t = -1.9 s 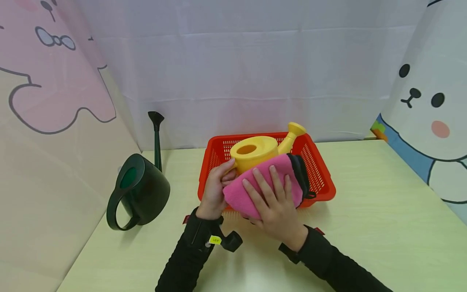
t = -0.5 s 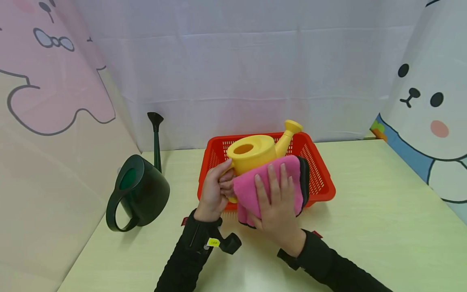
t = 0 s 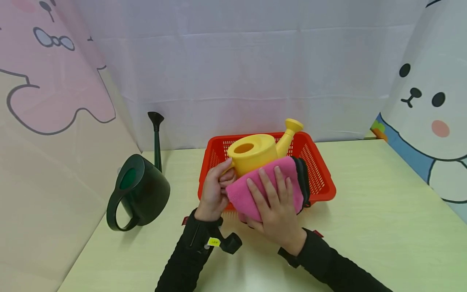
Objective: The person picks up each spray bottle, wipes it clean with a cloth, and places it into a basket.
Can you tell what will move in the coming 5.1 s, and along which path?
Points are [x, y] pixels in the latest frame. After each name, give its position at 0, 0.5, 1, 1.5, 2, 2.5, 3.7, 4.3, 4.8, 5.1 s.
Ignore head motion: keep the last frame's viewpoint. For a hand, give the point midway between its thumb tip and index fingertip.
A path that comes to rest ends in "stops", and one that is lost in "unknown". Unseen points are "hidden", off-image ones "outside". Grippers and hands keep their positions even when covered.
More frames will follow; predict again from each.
pink cloth with black trim: [268, 187] [275, 186] [274, 187] [268, 191] [272, 186] [279, 183] [270, 188] [278, 184] [276, 185] [273, 186]
left hand: [226, 170] [227, 172] [228, 172] [229, 172] [228, 172] [228, 172] [229, 173] [229, 173] [229, 173] [236, 172]
right hand: [245, 197] [279, 161] [273, 170] [242, 201] [258, 186] [284, 159] [248, 196] [281, 161] [275, 166] [249, 190]

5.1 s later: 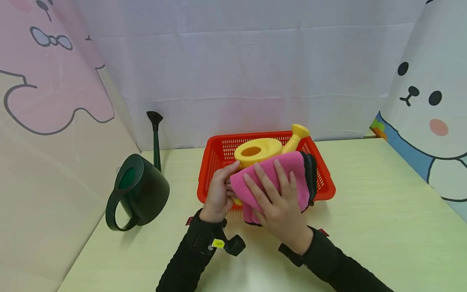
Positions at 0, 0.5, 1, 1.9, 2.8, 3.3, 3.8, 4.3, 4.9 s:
pink cloth with black trim: [273, 185] [276, 184] [283, 179] [273, 188] [280, 183] [276, 187] [271, 187] [270, 186] [275, 186]
left hand: [235, 171] [232, 172] [228, 173] [235, 173] [228, 174] [230, 175] [231, 172] [224, 171] [222, 171]
right hand: [248, 189] [259, 178] [286, 153] [247, 193] [284, 157] [275, 167] [244, 195] [252, 187] [277, 160]

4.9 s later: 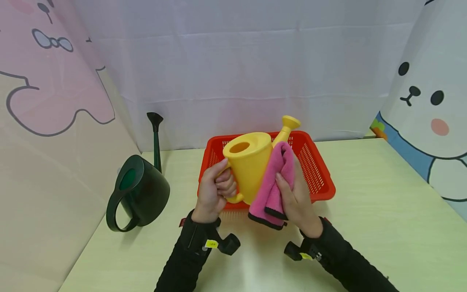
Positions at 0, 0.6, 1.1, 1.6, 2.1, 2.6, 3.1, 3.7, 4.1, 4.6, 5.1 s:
small yellow watering can: [252, 163] [254, 162] [254, 162] [256, 166] [258, 167] [263, 158] [258, 157] [257, 167] [256, 163] [258, 161] [256, 166]
pink cloth with black trim: [275, 186] [271, 191] [272, 188] [284, 180] [279, 185] [278, 187] [275, 187] [286, 181] [276, 188] stops
left hand: [222, 171] [223, 171] [224, 172] [226, 175] [230, 175] [239, 175] [234, 175] [229, 175] stops
right hand: [277, 161] [243, 197] [258, 184] [288, 154] [281, 161] [248, 189] [263, 177] [295, 152] [268, 176] [249, 194] [277, 164]

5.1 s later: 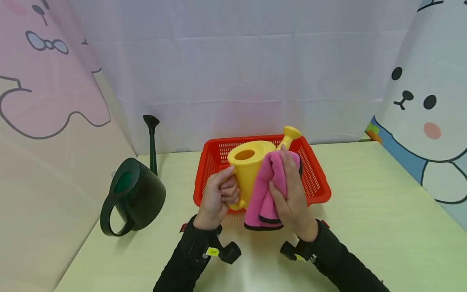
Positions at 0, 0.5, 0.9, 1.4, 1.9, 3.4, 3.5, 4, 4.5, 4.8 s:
small yellow watering can: [252, 169] [253, 168] [254, 163] [252, 162] [251, 166] [248, 161] [248, 162] [245, 162] [235, 163] [238, 170]
pink cloth with black trim: [272, 189] [272, 187] [269, 189] [265, 187] [269, 187] [264, 186] [265, 187] [277, 183] [301, 169] [304, 168]
left hand: [227, 178] [226, 178] [227, 178] [227, 176] [227, 178] [220, 175] [219, 175] [217, 169] [226, 166] [229, 171]
right hand: [273, 166] [279, 163] [261, 182] [241, 198] [263, 177] [253, 185] [257, 180] [278, 164] [307, 150] [311, 148]

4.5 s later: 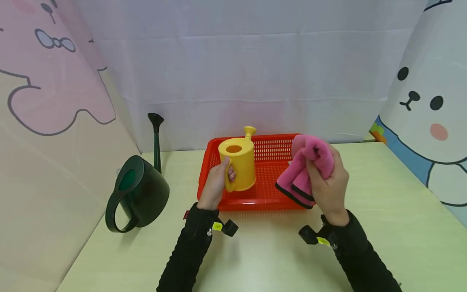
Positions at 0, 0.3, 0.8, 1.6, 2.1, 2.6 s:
small yellow watering can: [239, 162] [242, 170] [238, 173] [234, 175] stops
left hand: [229, 165] [233, 170] [230, 179] [167, 172] [122, 214] [117, 198]

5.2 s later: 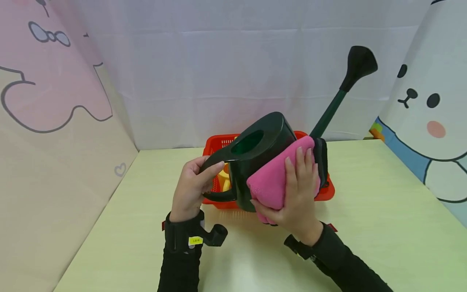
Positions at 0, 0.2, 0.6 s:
pink cloth with black trim: [287, 177] [277, 183] [269, 188]
large dark green watering can: [261, 161] [266, 158] [270, 154]
left hand: [219, 165] [223, 166] [229, 166]
right hand: [270, 179] [253, 192] [240, 200]

